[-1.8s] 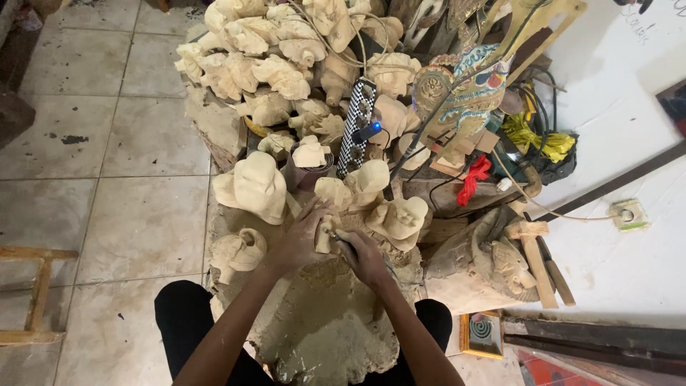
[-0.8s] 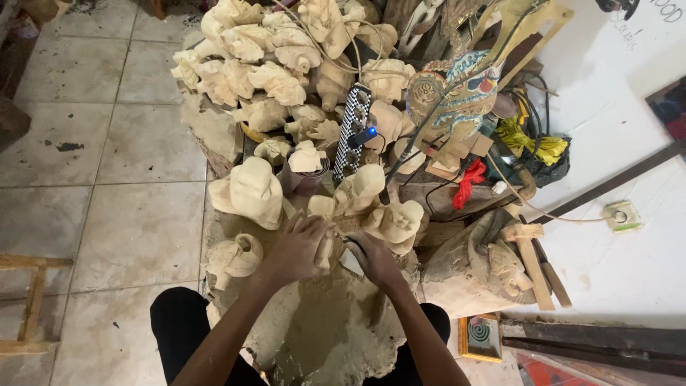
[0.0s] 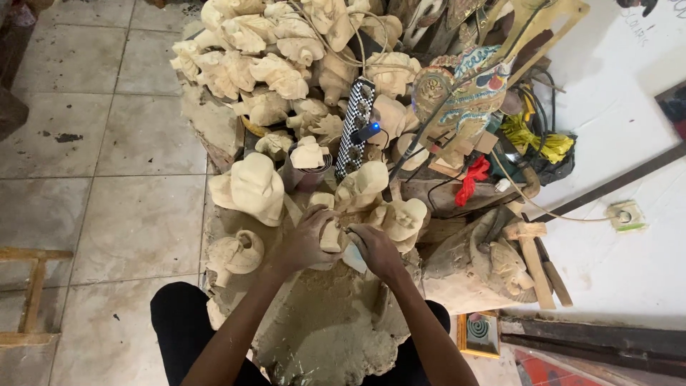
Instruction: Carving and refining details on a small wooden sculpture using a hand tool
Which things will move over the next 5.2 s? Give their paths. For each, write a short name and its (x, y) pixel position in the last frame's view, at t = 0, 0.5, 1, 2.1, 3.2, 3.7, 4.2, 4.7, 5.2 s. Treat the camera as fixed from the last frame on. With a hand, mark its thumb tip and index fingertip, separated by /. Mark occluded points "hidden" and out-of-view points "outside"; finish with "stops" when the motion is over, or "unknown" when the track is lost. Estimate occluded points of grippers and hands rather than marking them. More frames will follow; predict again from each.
black rotary carving tool: (357, 240) (362, 236) (361, 230) (364, 230) (366, 227) stops
left hand: (343, 258)/(342, 215) (342, 261)/(336, 214) (344, 252)/(341, 210) (344, 252)/(339, 212) (344, 255)/(338, 213) (342, 254)/(336, 213) (342, 257)/(338, 213) (339, 257)/(337, 212) (327, 261)/(328, 215)

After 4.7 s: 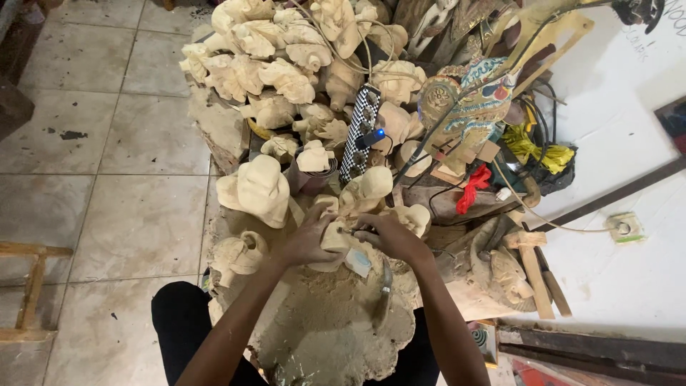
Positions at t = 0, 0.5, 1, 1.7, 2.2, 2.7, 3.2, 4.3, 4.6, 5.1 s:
black rotary carving tool: (367, 229) (369, 228) (371, 235) (375, 236) (368, 237) (367, 237) (367, 238) (366, 239) (366, 239) (365, 246)
right hand: (352, 234)/(352, 230) (358, 233)/(360, 230) (355, 234)/(359, 236) (361, 234)/(365, 237) (356, 233)/(360, 238) (358, 232)/(356, 232) (358, 231)/(359, 231) (360, 233)/(361, 233) (360, 233)/(360, 231) (355, 238)/(357, 239)

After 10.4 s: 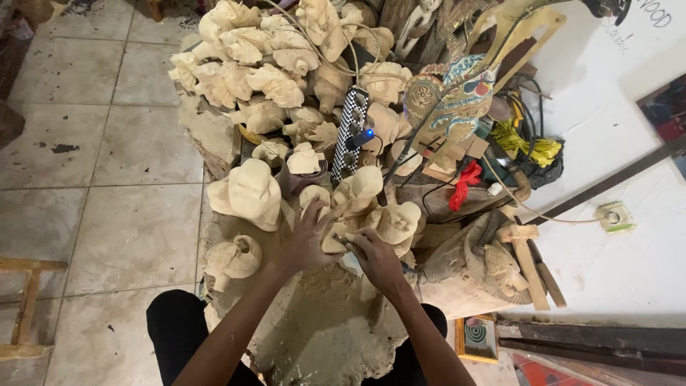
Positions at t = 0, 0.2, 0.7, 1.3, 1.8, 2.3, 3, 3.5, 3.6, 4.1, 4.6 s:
black rotary carving tool: (355, 249) (356, 250) (357, 249) (358, 251) (363, 251) (375, 245) (364, 257) (364, 256) (362, 257) (365, 251) (363, 243)
right hand: (348, 243)/(351, 244) (349, 245)/(350, 246) (349, 249)/(351, 246) (345, 246)/(347, 248) (351, 249)/(353, 248) (362, 242)/(361, 240) (353, 255)/(356, 251) (354, 255)/(359, 256) (353, 256)/(358, 257) (354, 249)/(358, 248) (352, 235)/(357, 235)

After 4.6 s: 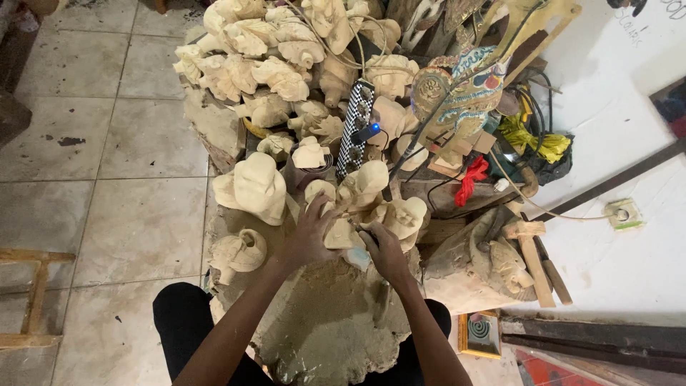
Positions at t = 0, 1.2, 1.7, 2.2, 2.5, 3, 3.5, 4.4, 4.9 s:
small pale wooden sculpture: (333, 219) (334, 220) (334, 220) (335, 220) (336, 221) (335, 220) (335, 223) (336, 234) (338, 222)
black rotary carving tool: (369, 238) (361, 243) (364, 238) (364, 237) (363, 245) (358, 252) (380, 245) (365, 232) (362, 223)
left hand: (343, 255)/(342, 214) (345, 257)/(343, 218) (347, 256)/(345, 216) (348, 258)/(346, 204) (345, 259)/(345, 207) (350, 259)/(344, 208) (345, 259)/(342, 213) (337, 220)/(343, 199) (341, 202)/(333, 184)
right hand: (358, 230)/(362, 230) (348, 246)/(354, 244) (350, 240)/(356, 241) (356, 233)/(360, 235) (352, 244)/(357, 243) (347, 252)/(352, 251) (367, 239)/(366, 234) (366, 205)/(362, 202) (358, 209)/(356, 205)

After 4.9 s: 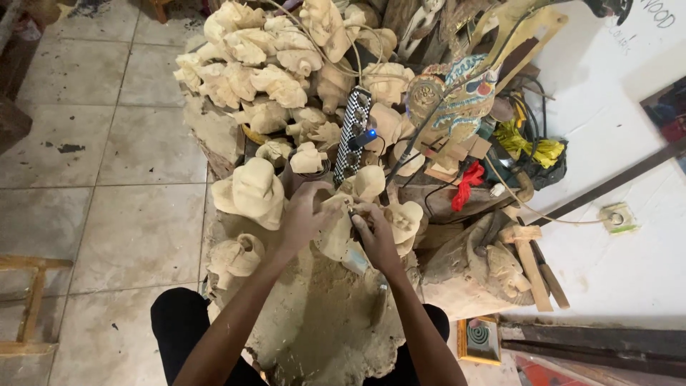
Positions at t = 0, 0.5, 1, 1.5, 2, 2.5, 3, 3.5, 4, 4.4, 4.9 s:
small pale wooden sculpture: (334, 225) (331, 217) (336, 217) (341, 213) (334, 211) (326, 208) (331, 210) stops
black rotary carving tool: (358, 226) (355, 219) (369, 220) (371, 219) (375, 221) (364, 222) (363, 223) (357, 230) (359, 227) (357, 232) (372, 216)
left hand: (338, 206)/(330, 188) (341, 237)/(338, 185) (343, 254)/(331, 191) (347, 232)/(329, 189) (337, 231)/(324, 193) (328, 226)/(314, 196) (333, 229)/(322, 200) (338, 227)/(325, 196) (339, 225)/(327, 196) (342, 225)/(328, 196) (339, 229)/(323, 193)
right hand: (354, 212)/(352, 209) (352, 211)/(353, 207) (361, 215)/(362, 210) (362, 217)/(365, 218) (365, 220)/(366, 213) (363, 216)/(361, 209) (359, 218)/(358, 211) (355, 225)/(353, 220) (356, 222)/(354, 215) (353, 226)/(351, 221) (366, 214)/(367, 204)

